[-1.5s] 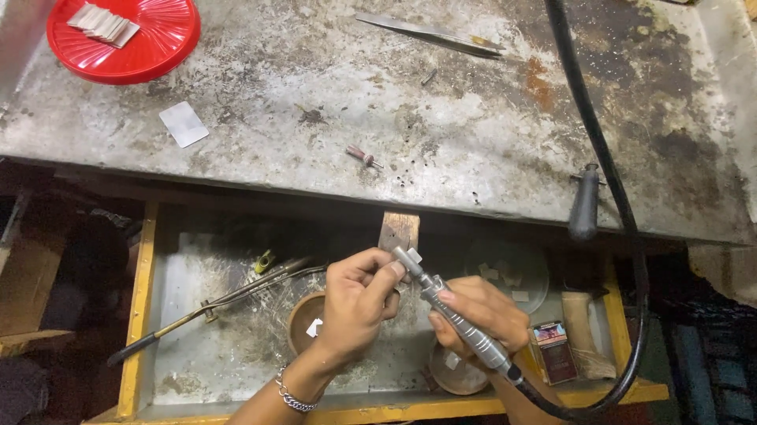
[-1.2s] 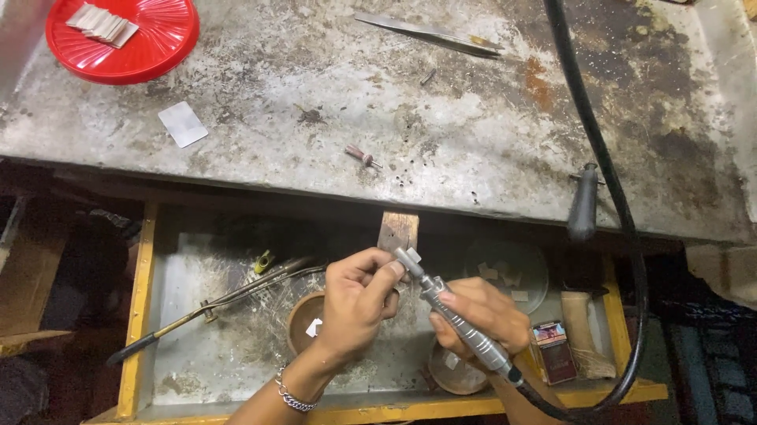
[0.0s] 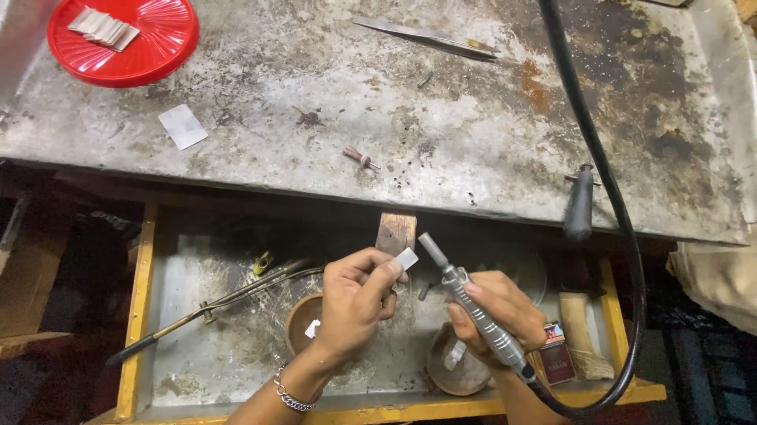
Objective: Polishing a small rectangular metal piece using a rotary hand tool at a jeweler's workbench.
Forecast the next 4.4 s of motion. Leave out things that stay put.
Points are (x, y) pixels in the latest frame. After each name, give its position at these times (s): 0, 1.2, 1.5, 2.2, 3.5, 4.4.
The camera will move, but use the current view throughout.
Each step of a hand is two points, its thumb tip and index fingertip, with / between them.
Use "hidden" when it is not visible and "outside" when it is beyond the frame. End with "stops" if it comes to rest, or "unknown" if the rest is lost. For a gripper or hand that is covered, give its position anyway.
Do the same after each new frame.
silver rotary handpiece with black flexible shaft: (480, 315) (456, 321) (465, 316) (456, 317) (467, 315) (476, 320)
right hand: (454, 307)/(464, 288) (430, 314)/(436, 296) (440, 313)/(448, 293) (427, 307)/(435, 291) (441, 308)/(451, 290) (451, 314)/(466, 299)

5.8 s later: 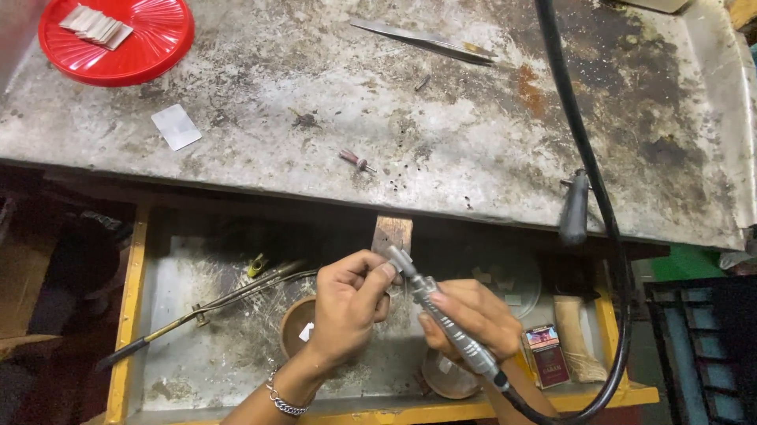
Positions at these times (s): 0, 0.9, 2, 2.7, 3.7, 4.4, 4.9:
silver rotary handpiece with black flexible shaft: (450, 323) (444, 323) (447, 326) (455, 321) (491, 310) (487, 302) (494, 302)
small rectangular metal piece: (397, 262) (398, 262) (398, 262) (398, 262) (442, 293) (442, 300) (444, 290)
left hand: (393, 267)/(397, 286) (391, 266)/(396, 285) (392, 267)/(398, 284) (391, 264)/(395, 287) (441, 306)/(444, 312) (443, 312)/(436, 322) (435, 301)/(436, 308)
right hand: (422, 316)/(432, 298) (416, 315)/(425, 297) (420, 321)/(430, 301) (426, 315)/(439, 295) (451, 299)/(472, 302) (439, 294)/(462, 290) (450, 297)/(473, 285)

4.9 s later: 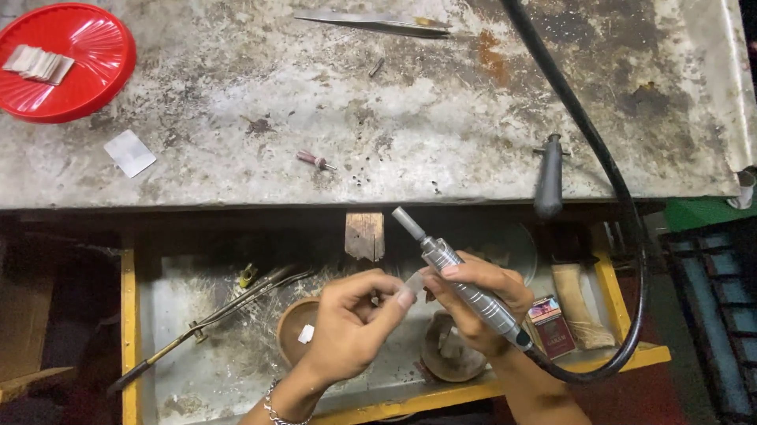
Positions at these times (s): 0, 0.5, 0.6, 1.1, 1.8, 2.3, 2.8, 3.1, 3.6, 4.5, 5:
silver rotary handpiece with black flexible shaft: (468, 287) (470, 296) (464, 300) (445, 304) (430, 312) (430, 309) (437, 302) (428, 311) (460, 298) (455, 294) (440, 316)
small rectangular metal piece: (418, 281) (377, 260) (377, 258) (374, 259) (374, 260) (373, 260) (373, 261) (374, 261) (401, 296) (402, 287) (377, 266)
left hand: (410, 294)/(413, 299) (371, 269)/(374, 283) (372, 268)/(373, 282) (370, 267)/(371, 282) (369, 267)/(368, 282) (369, 267)/(370, 282) (369, 268)/(370, 281) (368, 266)/(364, 285) (396, 300)/(387, 317) (398, 299)/(396, 310) (375, 274)/(380, 293)
right hand: (426, 287)/(444, 273) (436, 293)/(452, 290) (429, 301)/(444, 296) (413, 297)/(418, 291) (397, 310)/(398, 301) (399, 308)/(400, 300) (407, 295)/(412, 289) (400, 312)/(399, 304) (426, 295)/(441, 292) (413, 292)/(430, 285) (408, 316)/(415, 309)

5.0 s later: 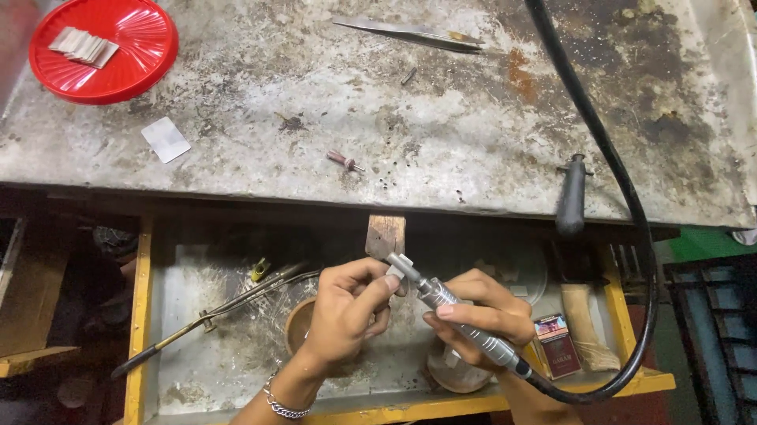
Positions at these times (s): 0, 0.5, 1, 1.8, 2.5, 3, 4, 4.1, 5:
silver rotary handpiece with black flexible shaft: (461, 321) (505, 305) (553, 296) (599, 300) (557, 302) (481, 275) (463, 275) (463, 274) (469, 283)
small rectangular metal piece: (399, 268) (415, 292) hidden hidden hidden hidden hidden hidden hidden
small rectangular metal piece: hidden hidden hidden hidden (444, 291) (416, 275) (402, 266) (402, 264) (407, 271)
left hand: (396, 276)/(400, 295) (413, 299)/(409, 319) (459, 374)/(447, 370) (468, 285)/(473, 284) (436, 303)/(442, 277) (411, 286)/(404, 259) (398, 275)/(404, 280) (397, 273)/(404, 279) (377, 301)/(392, 279)
right hand: (428, 320)/(438, 312) (465, 298)/(485, 293) (517, 291)/(545, 286) (564, 296)/(594, 288) (521, 300)/(546, 281) (422, 282)/(443, 261) (413, 275)/(428, 264) (414, 272)/(428, 263) (421, 279)/(436, 275)

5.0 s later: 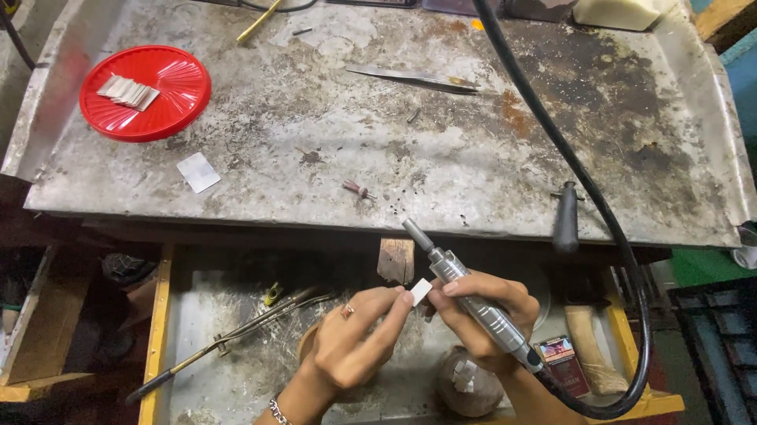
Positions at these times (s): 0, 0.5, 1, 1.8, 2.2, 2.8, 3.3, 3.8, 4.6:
silver rotary handpiece with black flexible shaft: (477, 302) (474, 298) (486, 322) (465, 323) (476, 320) (470, 323) (469, 324) (461, 326) (484, 315)
small rectangular metal piece: (420, 290) (420, 289) (406, 271) stops
left hand: (393, 318)/(407, 298) (416, 302)/(421, 303) (402, 279)/(409, 294) (401, 276)/(411, 286) (399, 275)/(408, 288) (398, 275)/(408, 286) (399, 274)/(407, 285) (399, 274)/(412, 284) (398, 273)/(403, 293)
right hand: (432, 299)/(447, 295) (429, 293)/(441, 287) (462, 319)/(459, 297) (440, 318)/(445, 297) (449, 316)/(456, 296) (444, 319)/(450, 303) (443, 318)/(451, 302) (432, 321)/(441, 302) (459, 305)/(467, 288)

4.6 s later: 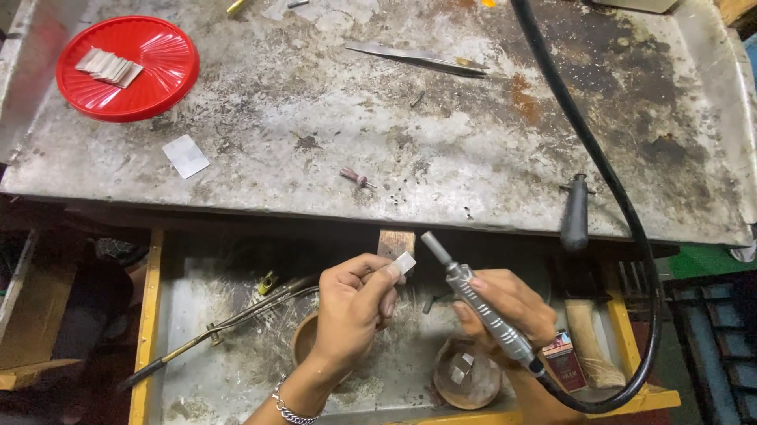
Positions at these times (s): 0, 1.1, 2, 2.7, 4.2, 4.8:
silver rotary handpiece with black flexible shaft: (486, 312) (472, 322) (462, 325) (456, 326) (477, 316) (457, 321)
right hand: (460, 300)/(469, 283) (441, 314)/(452, 293) (434, 317)/(440, 299) (429, 318)/(438, 300) (446, 310)/(461, 292) (428, 315)/(439, 292)

